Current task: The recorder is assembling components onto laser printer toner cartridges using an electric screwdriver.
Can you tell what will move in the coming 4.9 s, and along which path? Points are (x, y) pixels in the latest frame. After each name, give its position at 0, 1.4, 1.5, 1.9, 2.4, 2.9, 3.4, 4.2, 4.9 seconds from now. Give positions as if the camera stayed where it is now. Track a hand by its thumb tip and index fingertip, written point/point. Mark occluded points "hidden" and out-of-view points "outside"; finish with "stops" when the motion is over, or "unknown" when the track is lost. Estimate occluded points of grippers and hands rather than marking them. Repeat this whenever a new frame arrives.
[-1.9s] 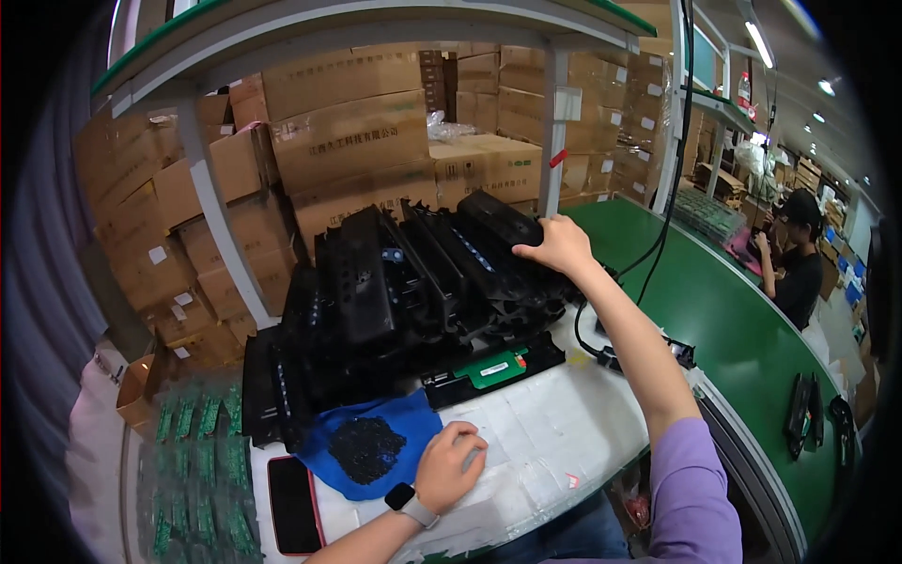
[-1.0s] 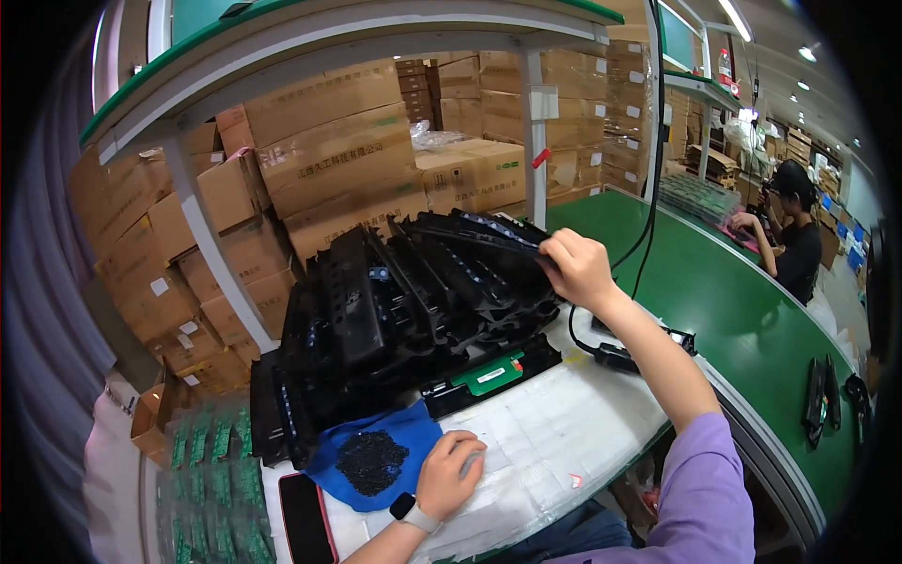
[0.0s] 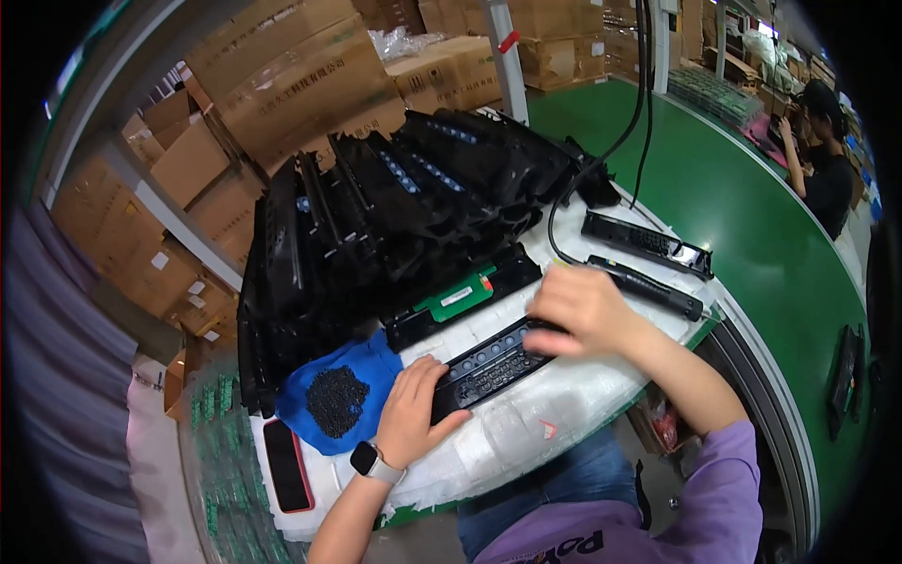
black plastic button panel: (489, 367) (505, 372) (481, 397) (511, 371) (500, 370) stops
black plastic button panel: hidden (503, 226) (538, 332) (537, 413) (537, 415) (519, 424) stops
black panel with fitted green board: (459, 296) (482, 320) (504, 293) (486, 321) stops
left hand: (467, 414)/(447, 370) (476, 357)/(459, 327) (475, 357)/(456, 329) (478, 358)/(461, 326) (459, 340)/(441, 321) (240, 522)/(221, 531) (217, 521)/(209, 523) (219, 425)/(224, 428) (226, 385)/(231, 391)
right hand: (537, 339)/(548, 314) (613, 213)/(601, 206) (635, 286)/(624, 279) (603, 360)/(600, 342) (600, 344)/(597, 319) (464, 491)/(452, 491) (407, 495)/(392, 485) (403, 501)/(392, 493) (390, 512)/(386, 499)

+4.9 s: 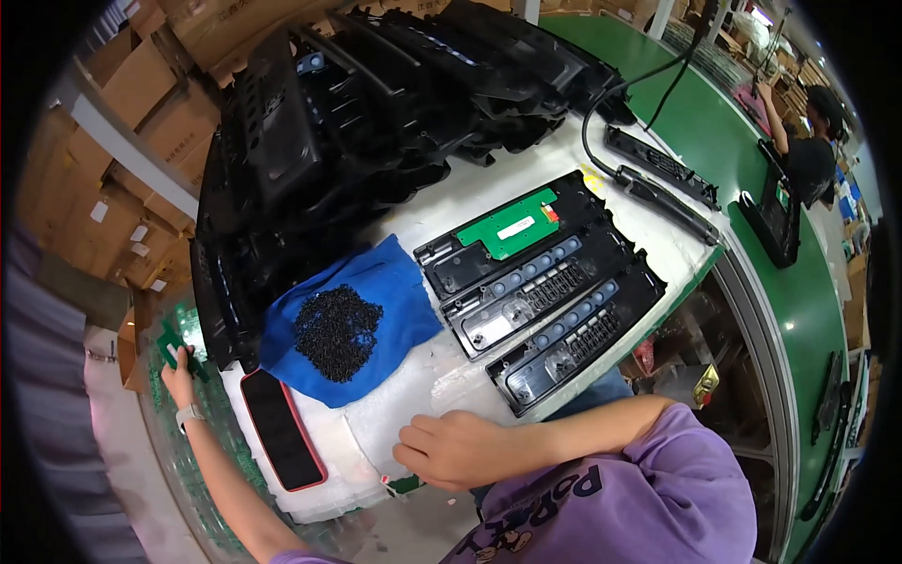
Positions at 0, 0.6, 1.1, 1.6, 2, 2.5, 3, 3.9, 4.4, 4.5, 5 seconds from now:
green circuit board: (175, 343) (411, 366) (607, 245) (533, 281) (539, 274) (537, 277) (537, 267) stops
green circuit board: (186, 361) (359, 433) (488, 294) (400, 301) (404, 300) (399, 298) (526, 328) (591, 337) (578, 329) (577, 330) (564, 329)
left hand: (180, 345)/(187, 350) (403, 442)/(379, 406) (523, 288)/(523, 285) (383, 286)/(417, 274) (390, 286)/(426, 278) (397, 284)/(418, 273) (504, 335)/(503, 304) (533, 353)/(503, 321) (555, 360)/(547, 320) (563, 379)/(565, 343) (554, 375)/(560, 352)
right hand: (422, 469)/(417, 455) (484, 420)/(469, 375) (634, 278)/(648, 268) (576, 301)/(578, 294) (579, 292)/(582, 287) (571, 294)/(577, 286) (561, 322)/(553, 236) (624, 329)/(617, 319) (604, 345)/(597, 317) (604, 354)/(594, 310) (590, 360)/(578, 314)

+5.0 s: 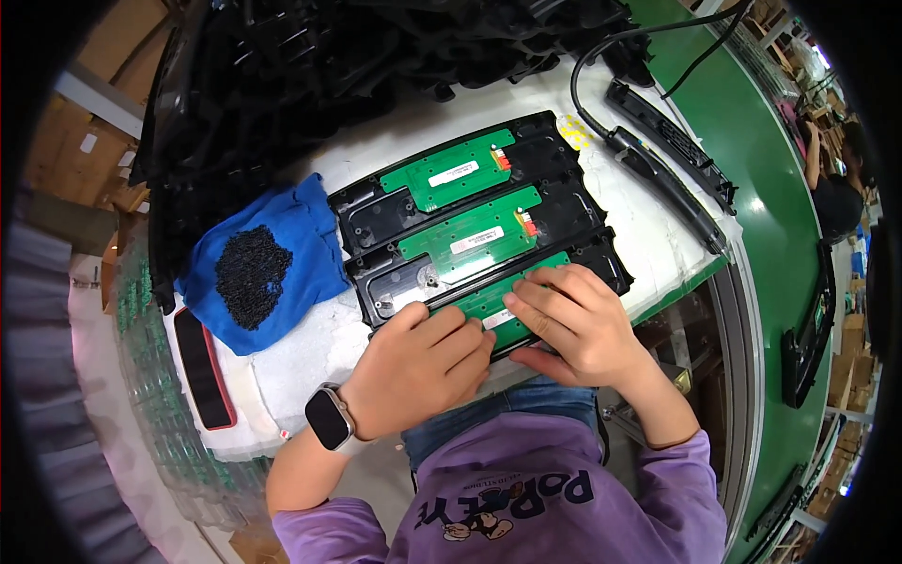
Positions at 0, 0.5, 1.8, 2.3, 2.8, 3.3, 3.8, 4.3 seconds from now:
black electric screwdriver: (669, 189) (656, 178) outside (607, 11) (579, 26) (476, 16) (426, 50) (523, 5)
left hand: (474, 367)/(484, 344) (355, 284)/(341, 278) (366, 217)/(399, 220) (367, 236)/(402, 229) (376, 248)/(393, 230) (406, 253)/(404, 243) (403, 246)/(406, 234) (381, 236)/(388, 221)
right hand: (526, 357)/(516, 302) (667, 194)/(679, 155) unknown

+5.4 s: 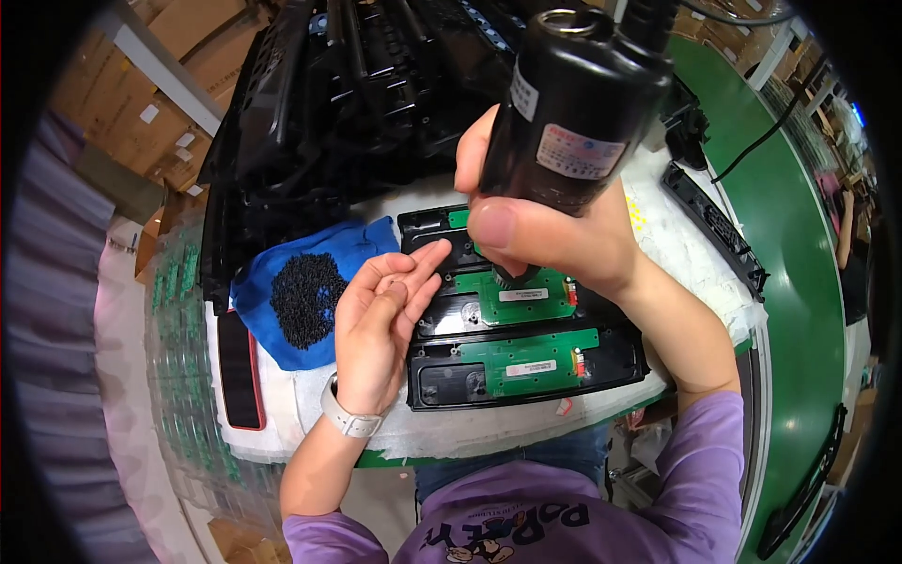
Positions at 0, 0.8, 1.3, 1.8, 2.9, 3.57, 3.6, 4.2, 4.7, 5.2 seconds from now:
black electric screwdriver: (564, 141) (567, 152) (653, 160) (660, 171) (526, 201) (668, 165) (665, 164) (625, 155) (574, 132) (497, 131)
left hand: (398, 275)/(413, 262) (403, 263)/(415, 270) (445, 294)/(444, 296) (451, 295)/(447, 302) (404, 262)/(426, 268) (436, 285)/(440, 291) (440, 288)/(442, 295) (462, 305)/(464, 308) (460, 294)/(448, 252) (470, 294)/(450, 257)
right hand: (471, 225)/(469, 177) (480, 240)/(471, 192) (707, 102)/(599, 78) (739, 144)/(618, 93) (454, 319)/(448, 264) (705, 120)/(602, 100) (711, 114)/(624, 94) (654, 77)/(578, 90) (495, 154)/(492, 131) (431, 161)/(455, 171)

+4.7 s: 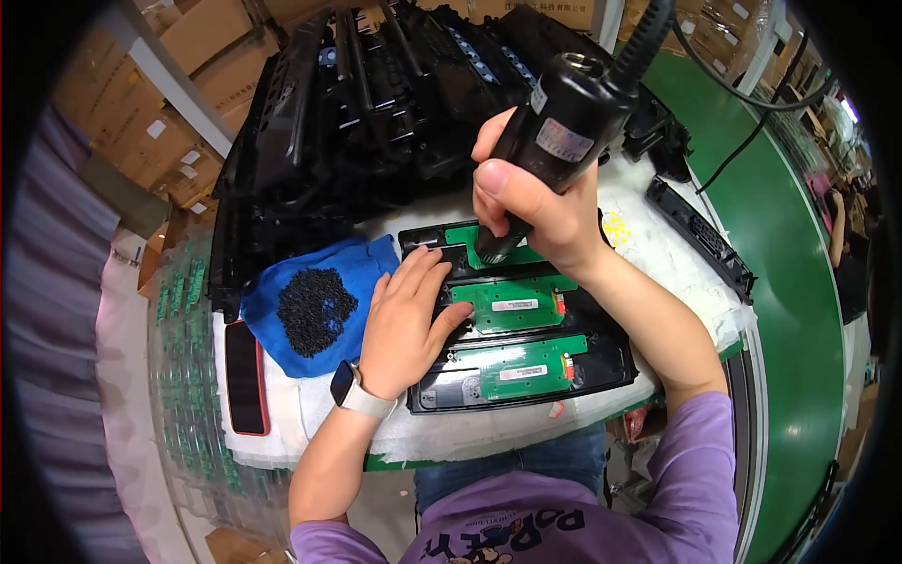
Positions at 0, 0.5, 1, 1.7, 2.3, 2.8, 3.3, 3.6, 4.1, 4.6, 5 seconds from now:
black electric screwdriver: (550, 152) (485, 154) (556, 155) (613, 140) (648, 189) (646, 218) (631, 231) (630, 241) (621, 194) (575, 151) (546, 148)
left hand: (457, 304)/(445, 266) (465, 305)/(447, 271) (444, 298)/(432, 274) (314, 267)/(313, 267) (429, 289)/(446, 298) (444, 300)/(462, 304) (440, 295)/(459, 302) (440, 296)/(459, 303) (445, 304)/(456, 308) (423, 294)/(434, 296) (423, 291)/(443, 300)
right hand: (482, 174)/(480, 154) (428, 180)/(449, 190) (494, 187)/(489, 159) (531, 182)/(520, 147) (715, 189)/(595, 129) (703, 255)/(582, 174) (666, 277)/(565, 184) (659, 289)/(569, 190) (615, 183)/(542, 157) (512, 161)/(520, 171) (488, 166)/(508, 178)

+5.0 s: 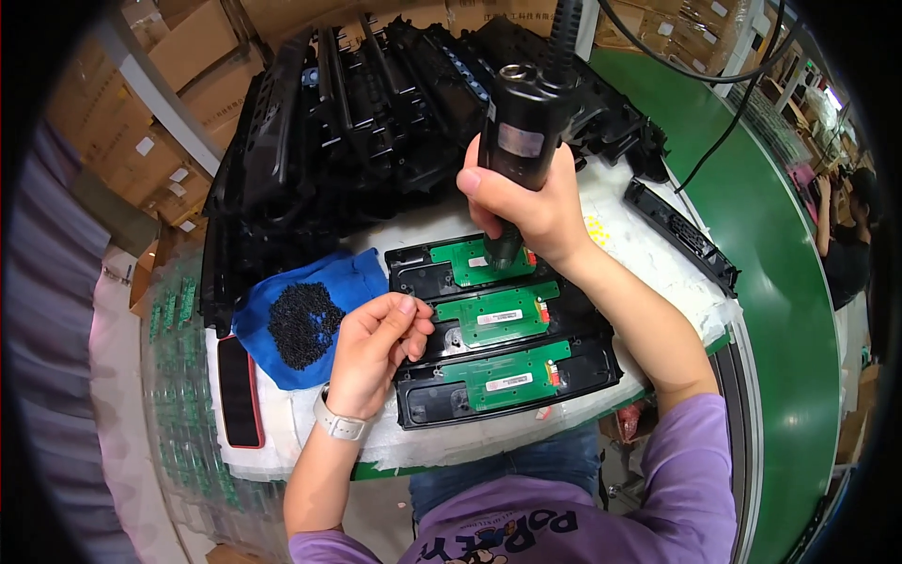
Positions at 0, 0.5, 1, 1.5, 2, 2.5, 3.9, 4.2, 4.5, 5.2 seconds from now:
black electric screwdriver: (519, 158) (590, 181) (599, 206) (585, 171) (589, 164) (579, 165) (601, 177) (590, 179) (570, 173) (619, 225)
left hand: (407, 301)/(427, 309) (408, 300)/(435, 313) (423, 306)/(444, 318) (450, 336)/(453, 335) (428, 326)/(435, 315) (423, 316)/(432, 310) (393, 297)/(413, 284) (395, 292)/(416, 293) (416, 297)/(433, 312) (460, 329)/(459, 338)
right hand: (463, 178)/(483, 189) (586, 194)/(518, 161) (673, 197)/(571, 160) (637, 132)/(561, 124) (570, 150)/(557, 146) (537, 167)/(539, 163) (570, 181)/(552, 166) (550, 190)/(541, 176) (512, 200)/(523, 192) (707, 178)/(629, 149)

